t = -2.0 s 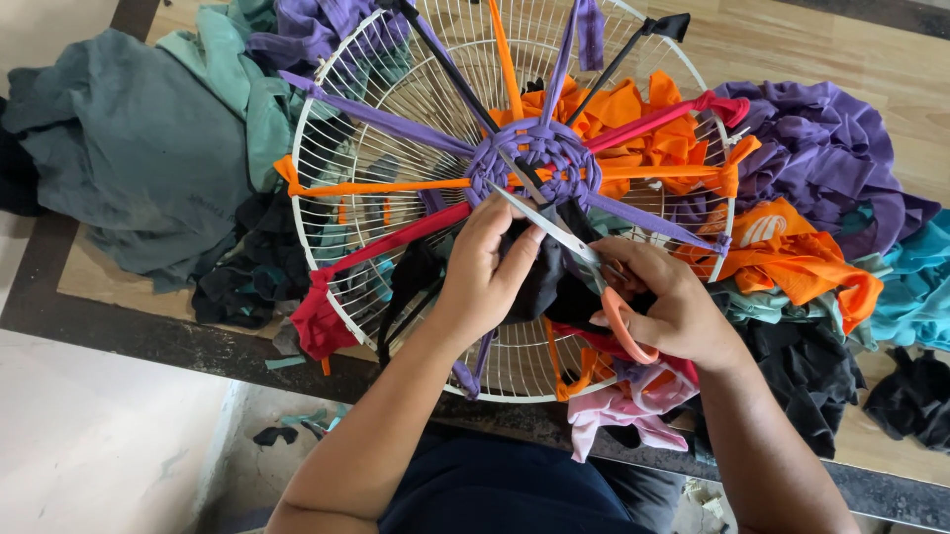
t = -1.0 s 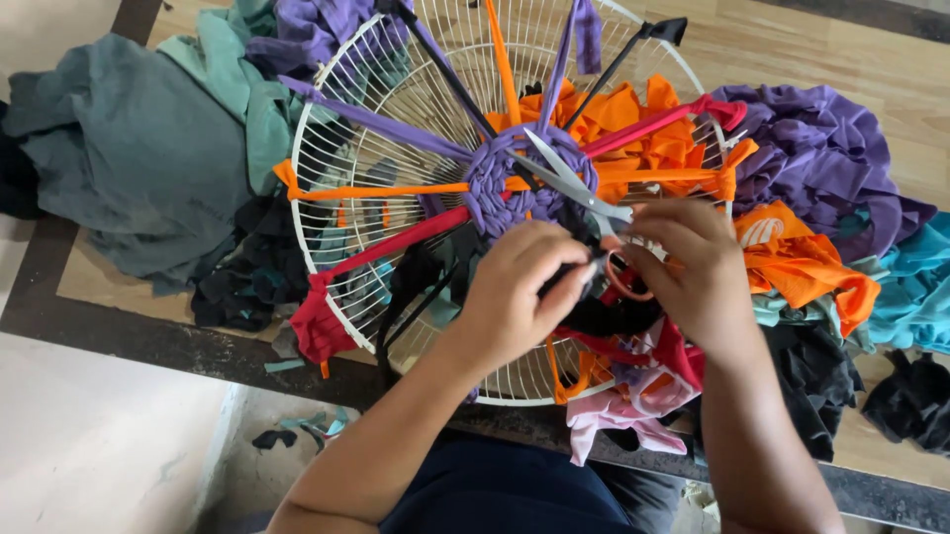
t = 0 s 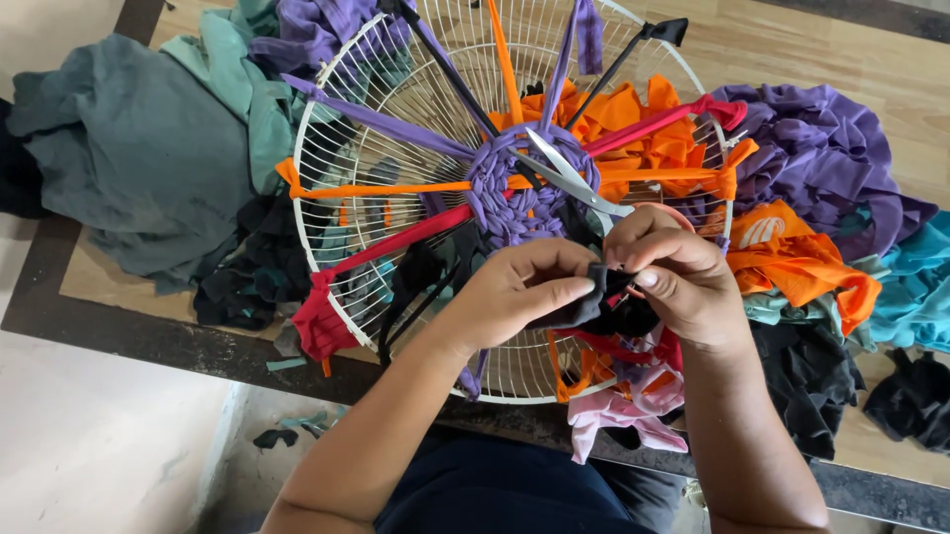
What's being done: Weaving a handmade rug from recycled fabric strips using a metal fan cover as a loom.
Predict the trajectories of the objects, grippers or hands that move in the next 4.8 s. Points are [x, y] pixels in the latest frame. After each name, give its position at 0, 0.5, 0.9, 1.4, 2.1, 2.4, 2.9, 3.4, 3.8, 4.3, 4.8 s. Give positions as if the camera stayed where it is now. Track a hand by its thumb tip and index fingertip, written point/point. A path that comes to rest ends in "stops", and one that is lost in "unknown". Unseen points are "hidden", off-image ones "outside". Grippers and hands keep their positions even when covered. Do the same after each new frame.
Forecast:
black fabric strip: [594, 292] [593, 276] [602, 265] [596, 271] [596, 271] [586, 276] [574, 283] [580, 296] [588, 304] [582, 296] [577, 298]
left hand: [579, 287]/[591, 279] [583, 279]/[576, 265] [590, 280]/[586, 264] [587, 282]/[580, 268] [586, 275]/[581, 264] [577, 270]/[575, 247] [562, 272]/[560, 259] [566, 286]/[571, 274] [578, 300]/[583, 294] [570, 298]/[569, 288] [567, 287]/[565, 280]
right hand: [642, 277]/[632, 278] [619, 271]/[613, 259] [633, 253]/[622, 243] [620, 259]/[610, 249] [613, 264]/[607, 250] [596, 266]/[597, 254] [580, 281]/[585, 275] [596, 289]/[593, 274] [606, 287]/[597, 278] [590, 297]/[597, 278] [587, 300]/[596, 289]

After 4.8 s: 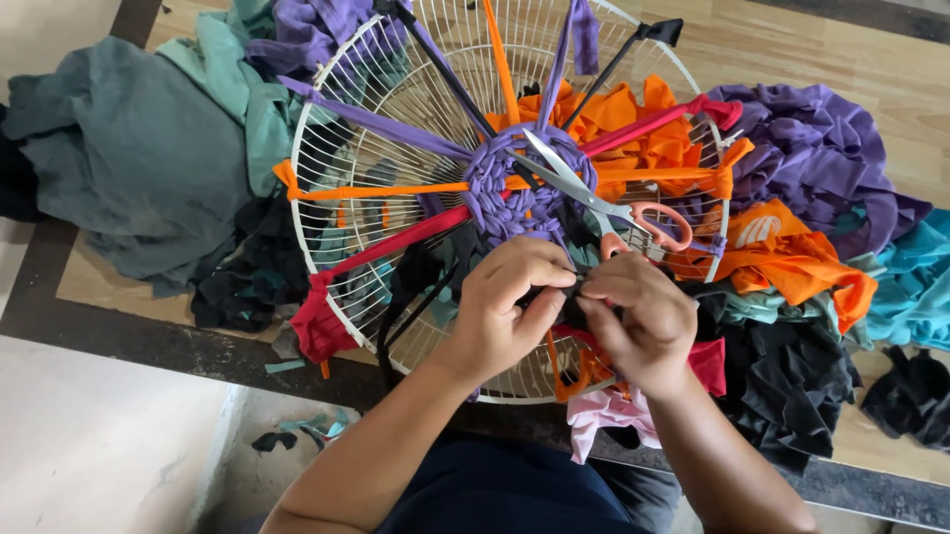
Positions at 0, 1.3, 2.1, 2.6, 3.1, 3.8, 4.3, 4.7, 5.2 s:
black fabric strip: [573, 298] [604, 295] [595, 282] [604, 286] [602, 288] [604, 286] [596, 280] [617, 267] [617, 223]
left hand: [563, 288]/[561, 280] [578, 319]/[586, 307] [588, 289]/[583, 267] [589, 300]/[579, 287] [589, 290]/[584, 281] [596, 277]/[587, 272] [587, 261]/[590, 244] [569, 292]/[566, 251] [518, 231]/[526, 258]
right hand: [583, 300]/[592, 289] [652, 258]/[637, 261] [614, 280]/[617, 264] [617, 288]/[611, 282] [619, 294]/[618, 286] [619, 285]/[615, 276] [605, 272]/[602, 261] [716, 215]/[693, 228] [779, 194]/[753, 192]

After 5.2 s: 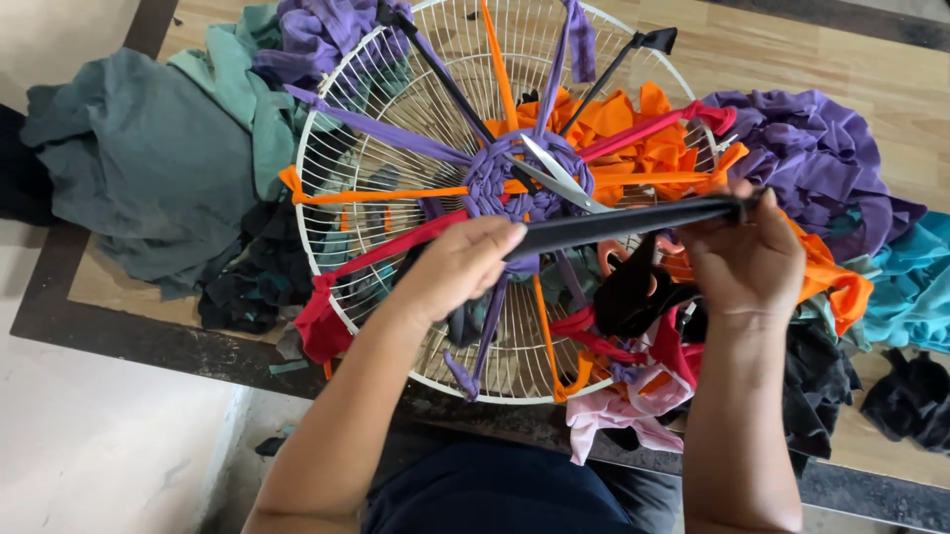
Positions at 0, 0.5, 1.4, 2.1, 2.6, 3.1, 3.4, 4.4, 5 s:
black fabric strip: [616, 224] [561, 238] [594, 210] [604, 228] [632, 249] [618, 241] [619, 252] [613, 262] [621, 291]
left hand: [519, 231]/[527, 257] [578, 234]/[581, 214] [543, 234]/[555, 208] [469, 205]/[468, 184] [642, 264]/[629, 239] [615, 248]/[596, 234] [615, 259]/[607, 243] [611, 266]/[608, 250] [594, 231]/[589, 219]
right hand: [775, 195]/[750, 193] [570, 294]/[568, 279] [649, 221]/[668, 208] [791, 187]/[778, 189] [687, 230]/[670, 230] [633, 252]/[633, 235] [637, 258]/[638, 248] [633, 255]/[641, 244] [638, 280]/[636, 265]

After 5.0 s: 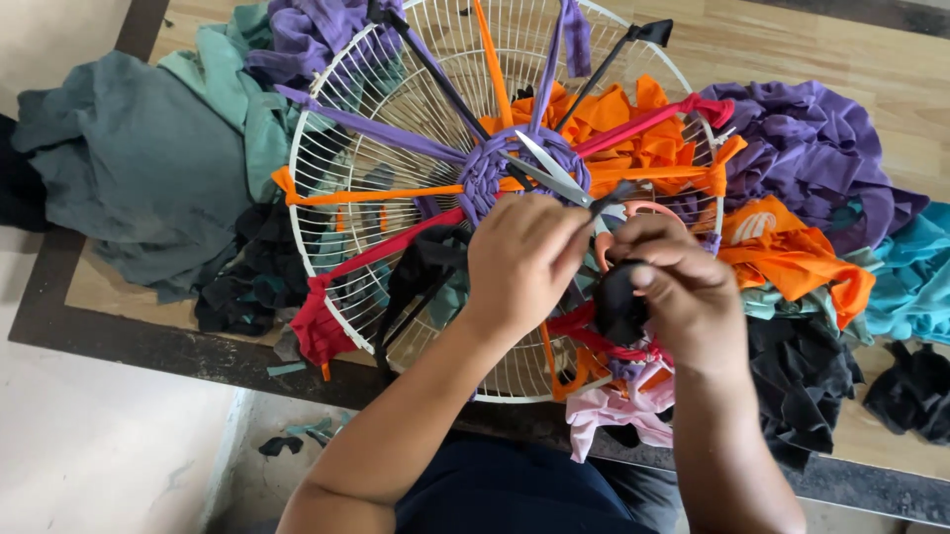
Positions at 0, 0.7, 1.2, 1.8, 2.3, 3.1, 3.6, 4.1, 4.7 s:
black fabric strip: [616, 289] [615, 244] [618, 254] [613, 261] [604, 270] [607, 290] stops
left hand: [588, 229]/[582, 217] [608, 251]/[602, 231] [604, 270]/[611, 248] [600, 264]/[604, 241] [596, 264]/[598, 237] [599, 274]/[598, 252] [599, 280]/[598, 264] [589, 272]/[587, 259] [594, 266]/[601, 250]
right hand: [633, 278]/[631, 262] [649, 242]/[642, 222] [647, 230]/[637, 208] [629, 248]/[629, 229] [621, 250]/[611, 241] [616, 274]/[619, 260] [637, 259]/[622, 252] [648, 262]/[648, 242] [622, 264]/[630, 263]

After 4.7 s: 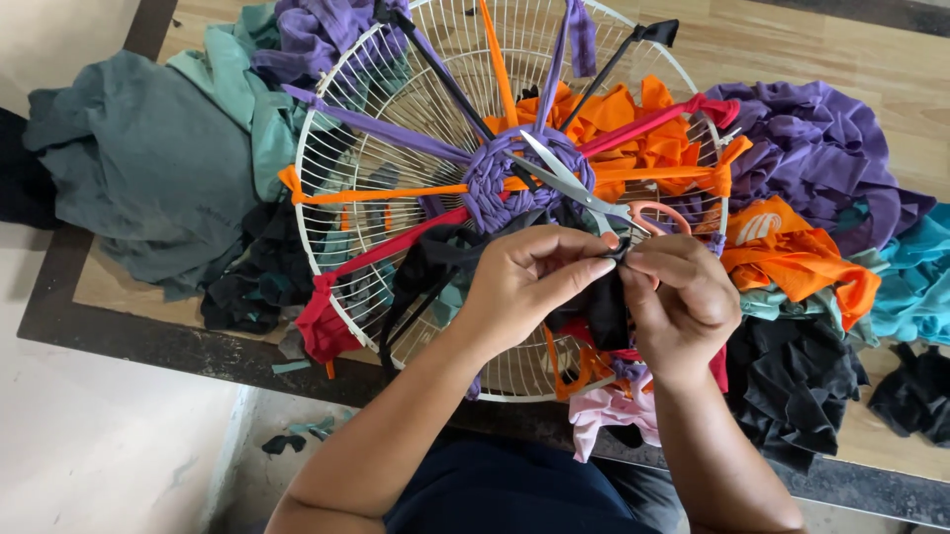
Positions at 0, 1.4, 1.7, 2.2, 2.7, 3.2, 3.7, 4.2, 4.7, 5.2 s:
black fabric strip: [609, 288] [607, 291] [609, 312] [616, 309] [618, 272] [614, 268] [614, 283] [599, 273] [609, 273] [610, 287]
left hand: [600, 268]/[606, 251] [596, 276]/[593, 266] [602, 284]/[612, 281] [595, 309]/[607, 297] [602, 290]/[602, 247] [605, 272]/[602, 258] [606, 278]/[598, 268] [586, 271]/[585, 267] [605, 277]/[592, 272] [605, 292]/[594, 281]
right hand: [628, 265]/[636, 264] [618, 297]/[626, 289] [633, 299]/[628, 296] [638, 286]/[631, 278] [653, 245]/[637, 239] [647, 251]/[630, 243] [647, 269]/[625, 257] [623, 267]/[610, 254] [640, 263]/[625, 258] [639, 280]/[626, 288]

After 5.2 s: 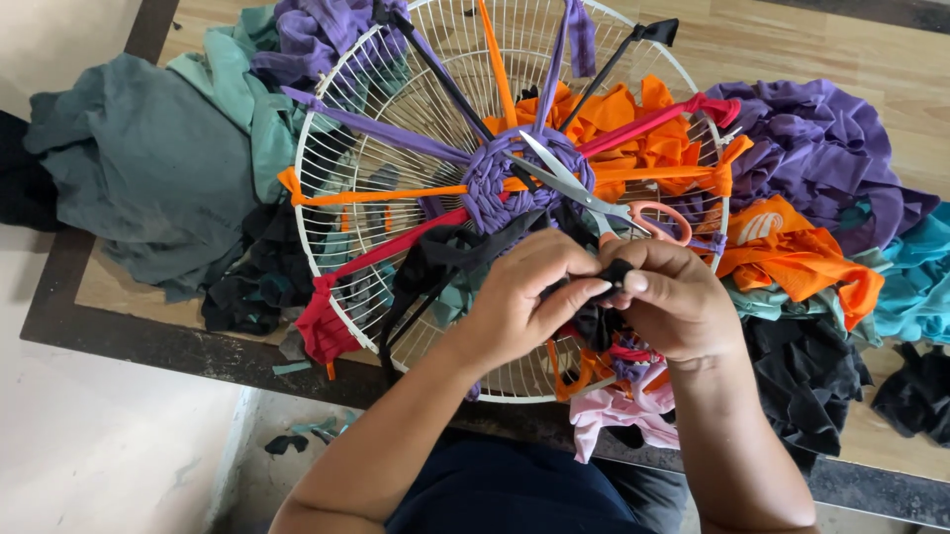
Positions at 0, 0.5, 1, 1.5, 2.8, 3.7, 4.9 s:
black fabric strip: [609, 285] [610, 224] [588, 246] [568, 237] [577, 261] [583, 267] [602, 256]
left hand: [602, 289]/[592, 279] [592, 284]/[603, 277] [510, 280]/[488, 265] [462, 250]/[507, 220] [554, 255]/[570, 260] [555, 249]/[559, 235] [594, 269]/[585, 255]
right hand: [637, 277]/[625, 286] [655, 183]/[637, 197] [732, 165]/[722, 186] [716, 185]/[686, 194] [654, 243]/[636, 236] [627, 273]/[621, 263] [628, 253]/[624, 238]

